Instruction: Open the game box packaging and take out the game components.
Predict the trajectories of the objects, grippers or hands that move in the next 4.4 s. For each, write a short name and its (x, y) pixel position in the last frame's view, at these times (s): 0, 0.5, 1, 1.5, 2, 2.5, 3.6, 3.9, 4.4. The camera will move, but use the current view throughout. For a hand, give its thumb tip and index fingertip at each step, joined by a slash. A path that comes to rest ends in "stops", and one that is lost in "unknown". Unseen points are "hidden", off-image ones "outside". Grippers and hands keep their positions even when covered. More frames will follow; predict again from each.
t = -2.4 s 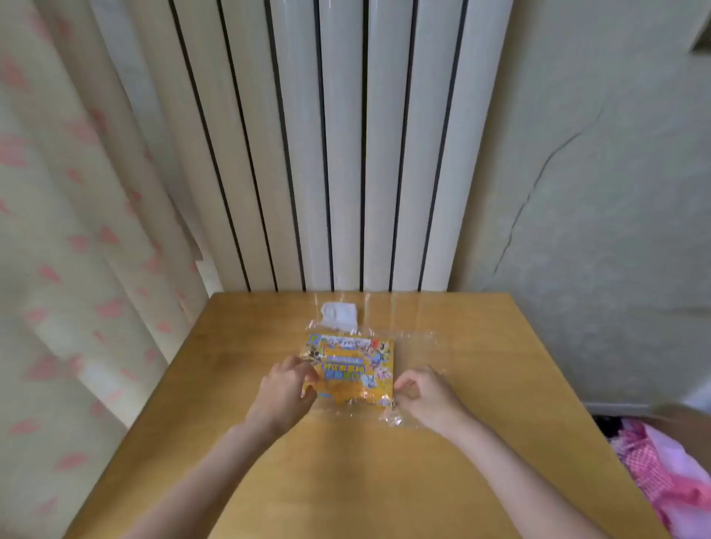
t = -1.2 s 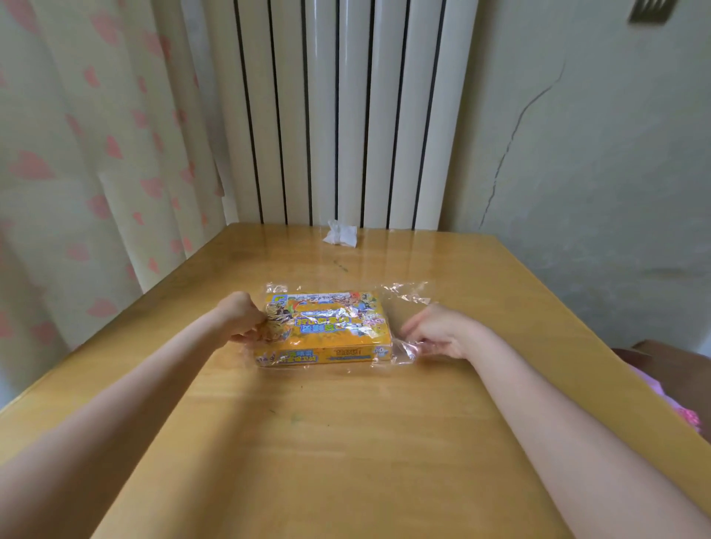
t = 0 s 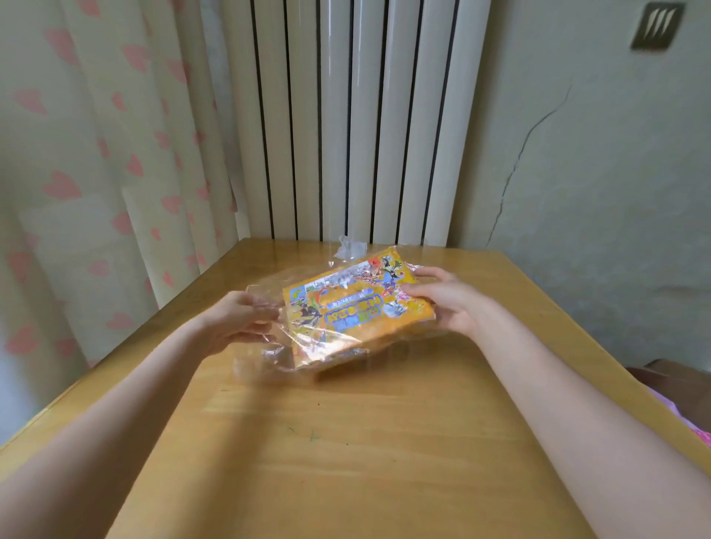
clear plastic wrapper: (311, 322) (250, 233) (314, 214) (321, 248) stops
yellow game box: (355, 307) (379, 273) (377, 287) (364, 287) (343, 320) (348, 359) (332, 338) (325, 345) (329, 353)
left hand: (279, 313)/(279, 314) (216, 268)/(218, 261) (321, 228)/(306, 250) (335, 267)/(316, 272) (384, 343)/(396, 249) (402, 375)/(405, 277) (375, 358)/(381, 249) (370, 372)/(385, 257) (377, 395)/(396, 280)
right hand: (397, 291)/(406, 272) (416, 280)/(426, 276) (413, 289)/(420, 287) (403, 289)/(405, 287) (381, 300)/(380, 307) (385, 303)/(399, 338) (398, 302)/(397, 298) (403, 307)/(388, 307) (382, 330)/(389, 327)

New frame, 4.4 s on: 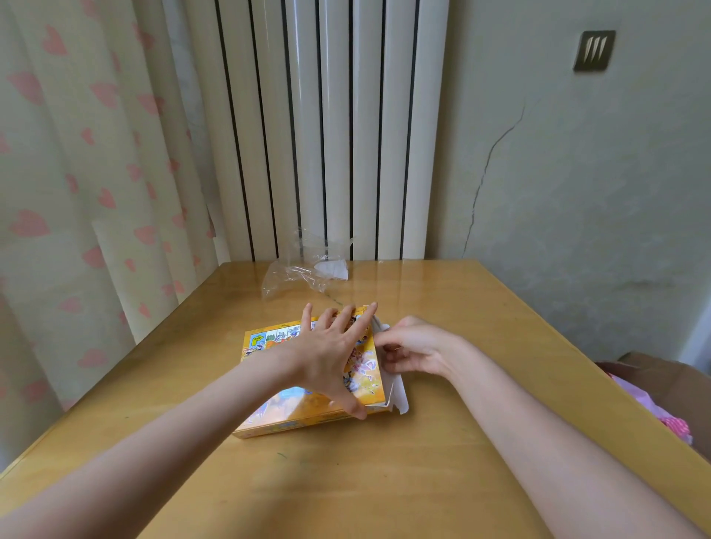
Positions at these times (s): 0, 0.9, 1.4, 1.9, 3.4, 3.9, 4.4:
yellow game box: (313, 376) (299, 376) (250, 338) (273, 267) (265, 268) stops
colorful paper game board: hidden (388, 331) (392, 318) (383, 302) (385, 324) (389, 315) (400, 298)
clear plastic tray: hidden (415, 358) (392, 334) (378, 308) (420, 374) (476, 342) (463, 344)
folded white paper: hidden hidden hidden hidden (423, 348) (457, 326) (441, 329)
stack of play money: hidden hidden (389, 345) (377, 322) (415, 382) (469, 353) (466, 350)
colorful pawns and die: hidden hidden (430, 337) (411, 319) (456, 366) (511, 349) (509, 349)
left hand: (365, 413)/(375, 297) (349, 385)/(344, 297) (294, 360)/(293, 294) (299, 284)/(306, 255) (359, 307)/(361, 311) (365, 302)/(365, 295) (370, 301)/(372, 289)
right hand: (366, 348)/(372, 344) (393, 321)/(404, 296) (415, 310)/(433, 299) (401, 295)/(417, 288) (441, 334)/(441, 327) (505, 322)/(509, 319) (432, 284)/(418, 302)

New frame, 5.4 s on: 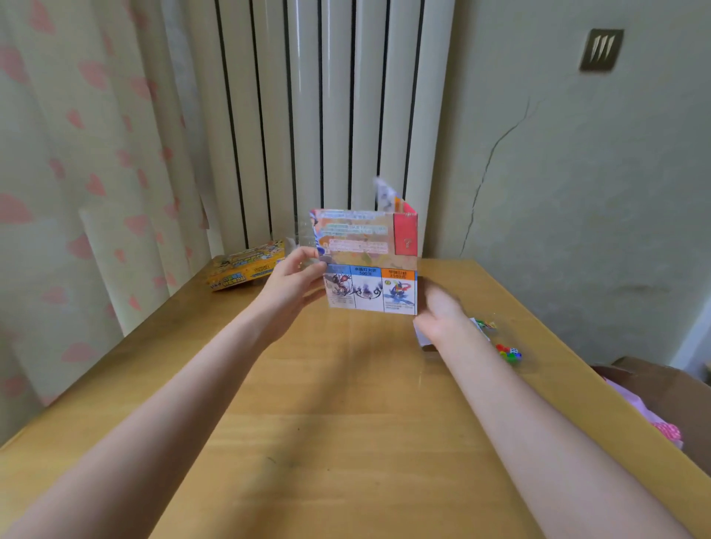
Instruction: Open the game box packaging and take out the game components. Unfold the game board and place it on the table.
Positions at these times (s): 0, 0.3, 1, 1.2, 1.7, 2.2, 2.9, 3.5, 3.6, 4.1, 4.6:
colorful paper game board: (368, 261) (396, 251) (323, 282) (333, 294) (375, 363) (334, 157) (374, 347) (331, 355) (292, 365) (264, 372) (304, 375)
folded white paper: (423, 336) (423, 336) (423, 336) (423, 336) (423, 336) (423, 336) (423, 336) (423, 336) (423, 336) (423, 336) (445, 316)
left hand: (327, 267)/(328, 263) (315, 268)/(340, 288) (273, 233)/(280, 231) (291, 217)/(280, 216) (357, 264)/(360, 270) (241, 219)/(232, 192) (342, 349)/(343, 322) (335, 361)/(331, 337) (301, 369)/(302, 348) (354, 384)/(354, 348) (399, 372)/(400, 339)
right hand: (398, 281)/(392, 277) (433, 242)/(439, 231) (375, 277)/(377, 278) (363, 277)/(365, 283) (346, 274)/(397, 264) (389, 195)/(367, 187) (407, 324)/(412, 313) (426, 300)/(411, 294) (397, 314)/(386, 311) (371, 359)/(368, 345) (455, 317)/(468, 297)

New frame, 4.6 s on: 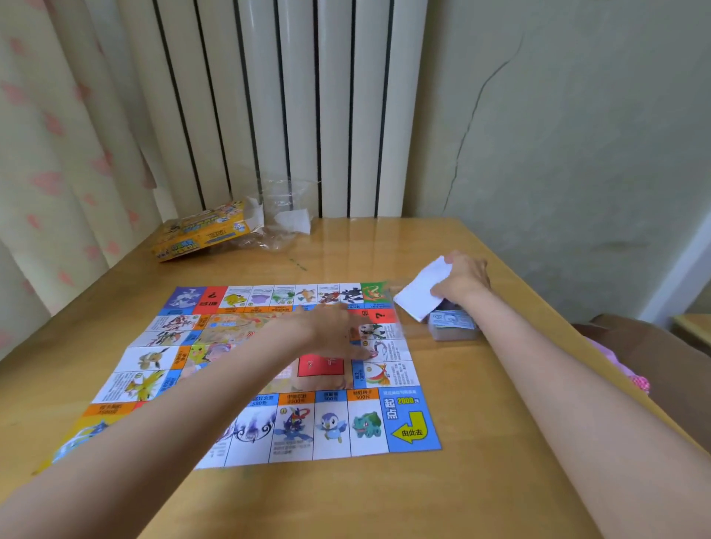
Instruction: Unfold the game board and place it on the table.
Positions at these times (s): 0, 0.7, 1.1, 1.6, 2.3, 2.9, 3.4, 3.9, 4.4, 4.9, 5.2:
clear plastic tray: (450, 317) (450, 317) (450, 317) (462, 308) (459, 315) (460, 318) (458, 319) (459, 319) (462, 314) (453, 316) (453, 315)
folded white paper: (425, 288) (422, 248) (425, 255) stops
left hand: (374, 351)/(375, 312) (412, 338)/(407, 268) (416, 332)/(393, 269) (424, 303)/(423, 305) (461, 293)/(434, 296) (468, 293)/(445, 297) (462, 292)/(437, 296) (464, 299)/(459, 308) (475, 298)/(462, 306) (460, 295)/(447, 304) (452, 307)/(448, 309)
right hand: (436, 285)/(451, 261) (437, 247)/(446, 239) (477, 270)/(477, 269) (444, 303)/(447, 288) (471, 307)/(455, 298) (472, 309)/(456, 301) (472, 309)/(455, 300) (476, 309)/(456, 297) (473, 310)/(458, 297) (475, 309)/(456, 296) (469, 306)/(453, 297)

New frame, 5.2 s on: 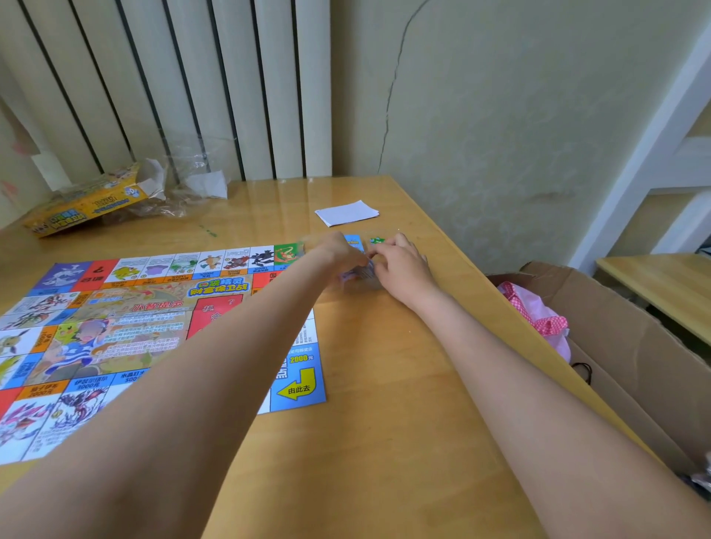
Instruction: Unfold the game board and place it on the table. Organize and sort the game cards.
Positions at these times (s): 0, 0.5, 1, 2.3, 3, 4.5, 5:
stack of play money: (355, 269) (363, 265) (389, 304) (446, 309) (459, 300) stops
left hand: (360, 261)/(353, 263) (357, 265)/(358, 248) (381, 308)/(384, 282) (443, 319)/(425, 295) (448, 304)/(439, 283) (336, 218)/(339, 233) (332, 213)/(330, 226)
right hand: (379, 259)/(365, 251) (364, 269)/(353, 242) (392, 308)/(380, 280) (453, 307)/(449, 297) (471, 295)/(469, 285) (376, 246)/(360, 235) (379, 249)/(360, 237)

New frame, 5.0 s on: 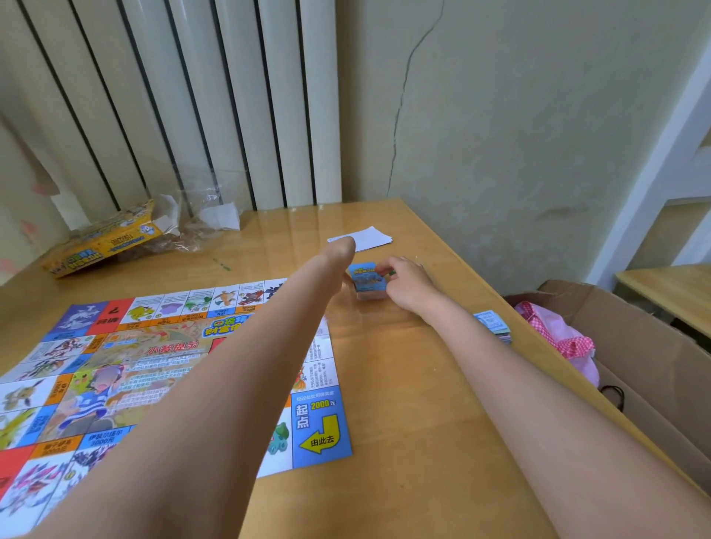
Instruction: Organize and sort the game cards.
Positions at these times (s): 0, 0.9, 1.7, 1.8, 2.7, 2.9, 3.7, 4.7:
clear plastic tray: (370, 292) (371, 294) (392, 314) (392, 314) (392, 314) (392, 314) (388, 296) (389, 293)
deck of blue-backed cards: (366, 277) (370, 262) (388, 253) (393, 263) (415, 364) stops
colorful pawns and die: (424, 302) (424, 302) (424, 302) (424, 302) (424, 302) (424, 302) (422, 300) (421, 288)
left hand: (347, 246)/(345, 257) (367, 254)/(358, 254) (378, 238)/(406, 262) (390, 240)/(414, 266) (376, 290)/(380, 290) (377, 271)/(382, 274) (383, 304)/(394, 304) (384, 303)/(392, 303)
right hand: (396, 280)/(375, 268) (365, 281)/(372, 262) (378, 296)/(401, 263) (387, 301)/(411, 269) (424, 392)/(414, 356) (418, 294)/(414, 289) (437, 306)/(412, 296) (421, 300)/(411, 294)

